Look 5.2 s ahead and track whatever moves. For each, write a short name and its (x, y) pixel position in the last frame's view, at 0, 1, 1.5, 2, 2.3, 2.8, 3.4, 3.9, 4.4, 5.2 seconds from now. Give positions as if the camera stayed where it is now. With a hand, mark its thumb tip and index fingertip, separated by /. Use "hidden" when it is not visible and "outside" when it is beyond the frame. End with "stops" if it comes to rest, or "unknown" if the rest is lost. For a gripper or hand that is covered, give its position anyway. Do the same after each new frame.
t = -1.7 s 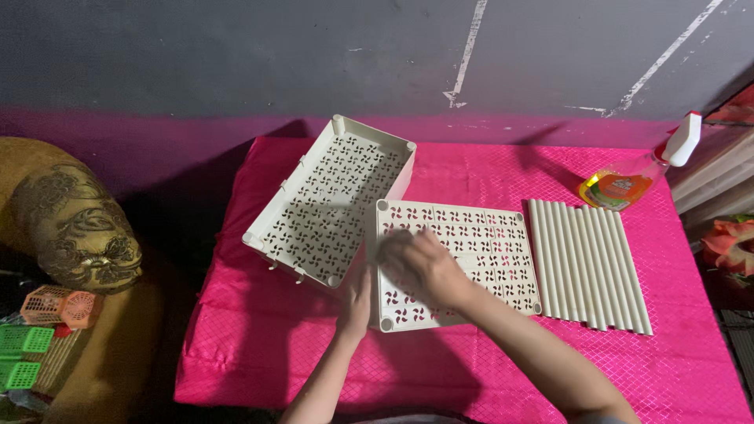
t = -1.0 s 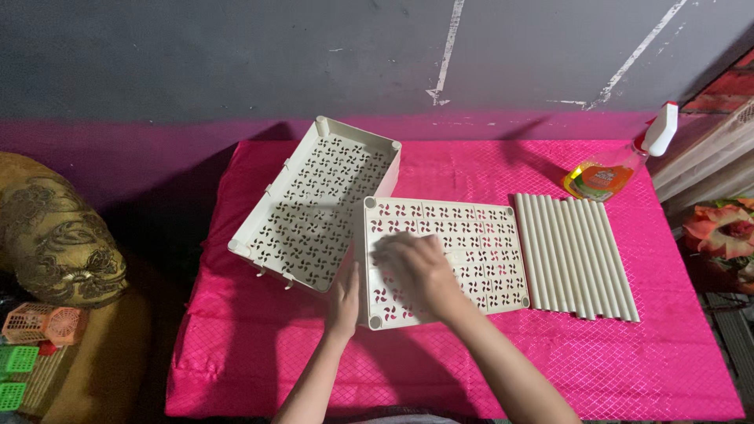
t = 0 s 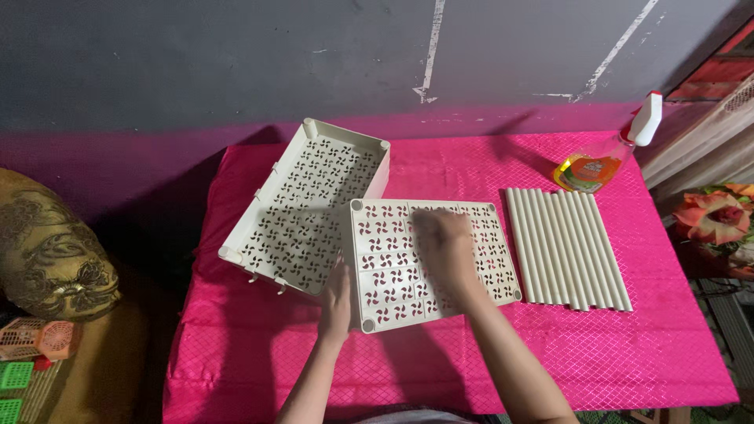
small dark scrubbing pad: (424, 225) (489, 220) (501, 237) (458, 249) (394, 242) (376, 264) (388, 275) (369, 302) (391, 298) (430, 284)
left hand: (347, 280)/(348, 259) (340, 271)/(339, 256) (339, 270)/(343, 255) (350, 269)/(346, 250) (348, 264)/(346, 245) (352, 270)/(359, 266) (348, 265)/(354, 253) (352, 260)/(357, 248) (342, 257)/(343, 239) (339, 263)/(341, 244)
right hand: (429, 231)/(421, 223) (487, 209)/(489, 210) (501, 231)/(499, 223) (459, 245)/(451, 241) (399, 251)/(390, 240) (389, 290)/(374, 269) (394, 297)/(386, 278) (377, 317)/(372, 304) (394, 317)/(390, 304) (442, 283)/(429, 272)

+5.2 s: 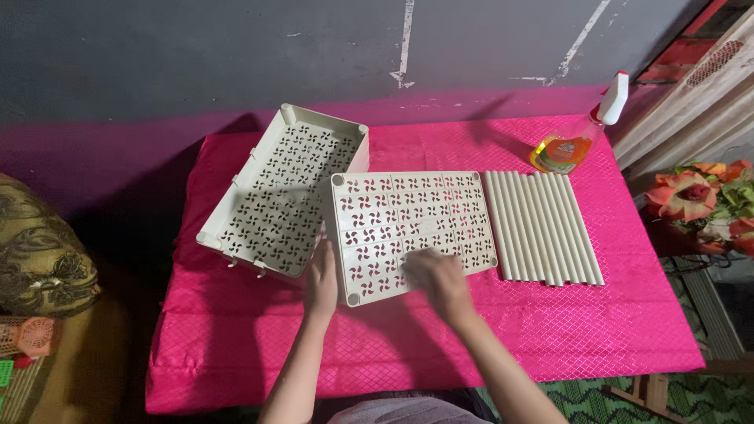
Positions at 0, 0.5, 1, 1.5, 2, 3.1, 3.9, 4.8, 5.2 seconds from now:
small dark scrubbing pad: (416, 265) (405, 270) (397, 245) (454, 226) (476, 229) (486, 243) (466, 208) (478, 215) (487, 225)
right hand: (428, 263)/(415, 254) (407, 275)/(408, 264) (406, 255)/(400, 240) (454, 229)/(449, 219) (475, 230)/(476, 218) (489, 250)/(490, 235) (469, 209)/(474, 200) (479, 219)/(479, 205) (487, 224)/(487, 212)

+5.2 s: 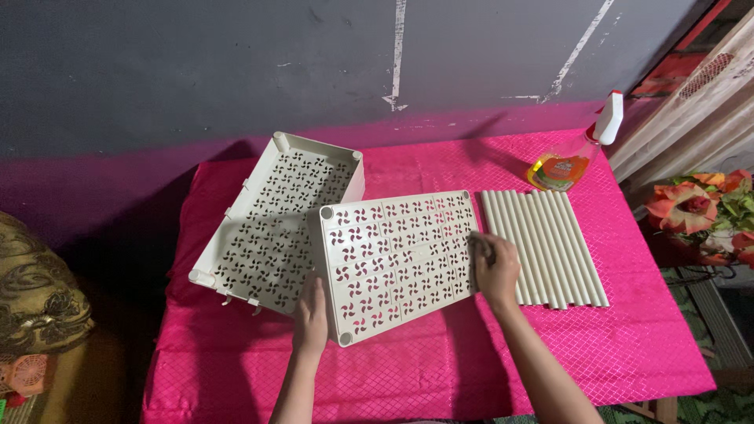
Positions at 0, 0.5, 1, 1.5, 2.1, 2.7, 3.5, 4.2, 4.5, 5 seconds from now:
small dark scrubbing pad: (482, 247) (476, 267) (468, 280) (444, 300) (401, 312) (445, 291) (453, 255) (465, 218) (478, 218) (460, 237)
left hand: (317, 284)/(320, 266) (312, 281)/(319, 268) (312, 283)/(321, 267) (310, 281)/(321, 270) (313, 281)/(320, 262) (310, 284)/(323, 273) (307, 287)/(320, 279) stops
right hand: (481, 247)/(481, 234) (478, 270)/(480, 255) (468, 278)/(467, 263) (439, 308)/(438, 298) (396, 325)/(394, 315) (443, 297)/(443, 290) (455, 258)/(457, 247) (466, 223)/(468, 210) (474, 221)/(478, 206) (448, 240)/(449, 222)

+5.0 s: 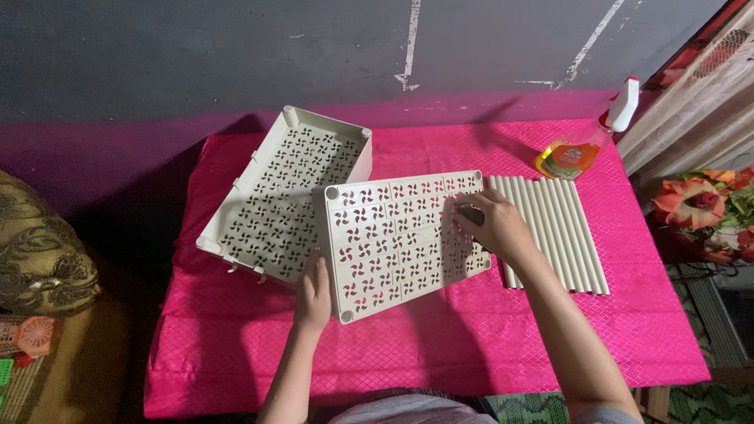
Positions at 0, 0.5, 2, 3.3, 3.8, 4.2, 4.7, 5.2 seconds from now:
small dark scrubbing pad: (470, 214) (473, 218) (440, 230) (463, 232) (451, 244) (437, 239) (479, 233) (463, 249)
left hand: (320, 260)/(334, 251) (320, 260)/(335, 249) (322, 256)/(335, 250) (326, 258)/(330, 234) (327, 257)/(332, 235) (325, 256)/(329, 233) (327, 258)/(330, 237) (323, 254)/(336, 242)
right hand: (458, 217)/(459, 200) (463, 219)/(463, 207) (431, 231)/(434, 218) (456, 229)/(456, 219) (438, 246)/(441, 235) (425, 240)/(427, 233) (480, 213)/(486, 212) (444, 252)/(448, 242)

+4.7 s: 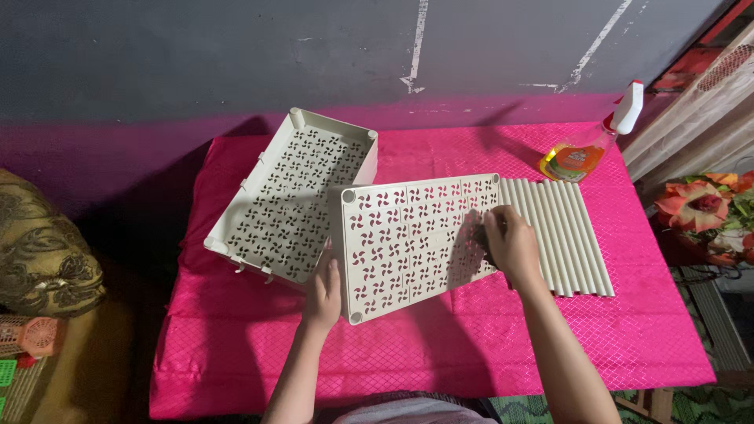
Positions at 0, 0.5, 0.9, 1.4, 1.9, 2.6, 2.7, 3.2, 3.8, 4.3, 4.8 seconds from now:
white perforated plastic tray: (422, 243) (416, 237) (414, 236) (415, 237) (410, 238) (407, 239) (408, 237) (412, 239) (416, 238) (412, 237) (409, 239)
small dark scrubbing pad: (484, 234) (469, 251) (447, 252) (481, 237) (416, 251) (466, 203) (487, 202) (448, 188) (452, 229) (477, 231) (484, 242)
right hand: (485, 215)/(491, 214) (450, 254)/(452, 244) (433, 257)/(438, 248) (473, 233)/(478, 225) (410, 265)/(414, 252) (464, 199)/(466, 195) (485, 194)/(491, 190) (461, 175)/(445, 181) (451, 234)/(452, 229) (479, 235)/(482, 225) (475, 248)/(475, 230)

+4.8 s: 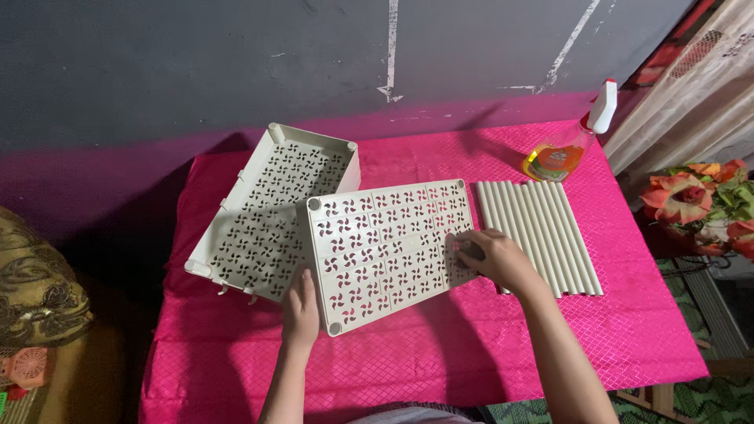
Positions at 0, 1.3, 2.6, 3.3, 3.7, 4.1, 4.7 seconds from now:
small dark scrubbing pad: (469, 251) (499, 239) (425, 260) (411, 255) (383, 238) (456, 219) (446, 199)
right hand: (460, 256)/(459, 238) (488, 233)/(496, 218) (421, 266)/(421, 250) (416, 249)/(409, 246) (394, 246)/(394, 234) (451, 219)/(452, 214) (440, 191)/(445, 192)

